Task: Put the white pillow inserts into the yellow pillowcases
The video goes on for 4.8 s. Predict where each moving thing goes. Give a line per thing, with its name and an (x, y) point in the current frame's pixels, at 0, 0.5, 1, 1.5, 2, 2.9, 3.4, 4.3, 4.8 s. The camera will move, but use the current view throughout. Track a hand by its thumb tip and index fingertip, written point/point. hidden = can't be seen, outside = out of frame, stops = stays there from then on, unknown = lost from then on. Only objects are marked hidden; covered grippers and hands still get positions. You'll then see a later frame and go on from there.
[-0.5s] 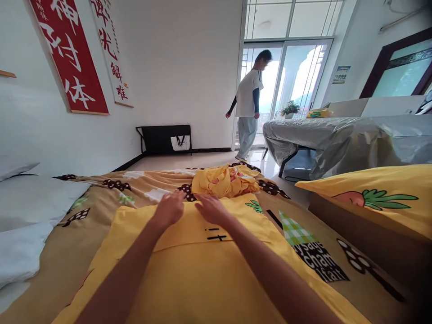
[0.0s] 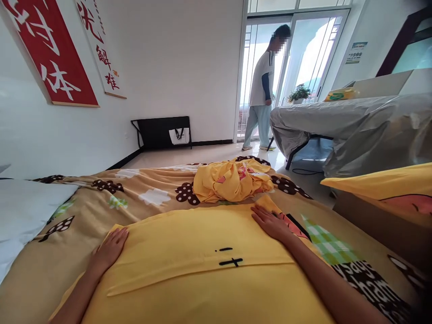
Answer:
pillow in yellow rabbit pillowcase: (196, 274) (196, 274) (196, 274) (202, 284) (207, 291) (207, 291) (207, 291) (207, 291) (200, 289)
left hand: (125, 238)/(128, 231) (141, 239)/(143, 215) outside unknown
right hand: (255, 215)/(253, 208) (265, 224)/(264, 206) (310, 305)/(294, 266) unknown

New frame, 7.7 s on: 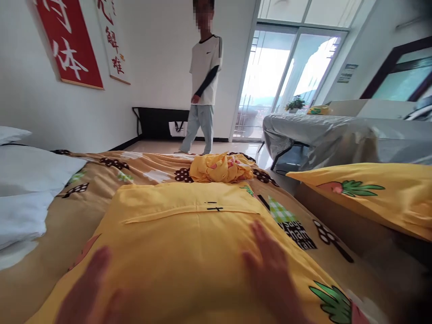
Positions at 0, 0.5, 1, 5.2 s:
pillow in yellow rabbit pillowcase: (186, 252) (186, 252) (186, 252) (195, 223)
right hand: (250, 255)/(257, 226) (273, 270)/(274, 247) (216, 193)/(215, 182) (268, 195)/(269, 204)

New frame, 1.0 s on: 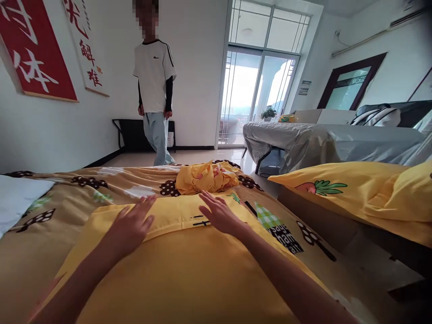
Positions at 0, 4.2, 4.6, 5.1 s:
pillow in yellow rabbit pillowcase: (182, 261) (183, 241) (189, 247) (189, 247)
right hand: (202, 207)/(200, 195) (253, 201)/(255, 210) (244, 195)/(243, 195) (193, 221)/(193, 208)

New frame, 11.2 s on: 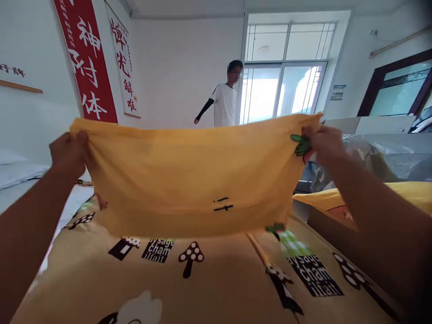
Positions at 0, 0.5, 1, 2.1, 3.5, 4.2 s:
pillow in yellow rabbit pillowcase: (196, 178) (199, 277) (196, 273) stops
right hand: (304, 124)/(303, 132) (354, 307)/(352, 314) (324, 264)/(310, 255) (254, 241)/(251, 221) (243, 212)/(247, 208) (222, 219)/(221, 217)

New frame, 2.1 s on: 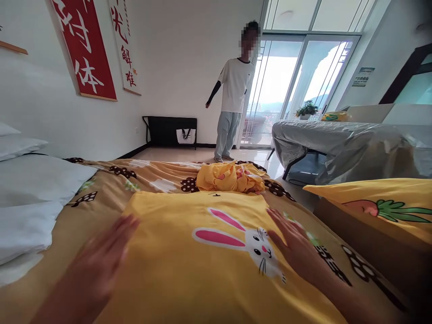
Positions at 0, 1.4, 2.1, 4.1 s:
pillow in yellow rabbit pillowcase: (203, 257) (203, 257) (203, 257) (195, 261)
right hand: (267, 232)/(264, 211) (250, 200)/(253, 196) (228, 206)/(227, 203) (269, 222)/(266, 217)

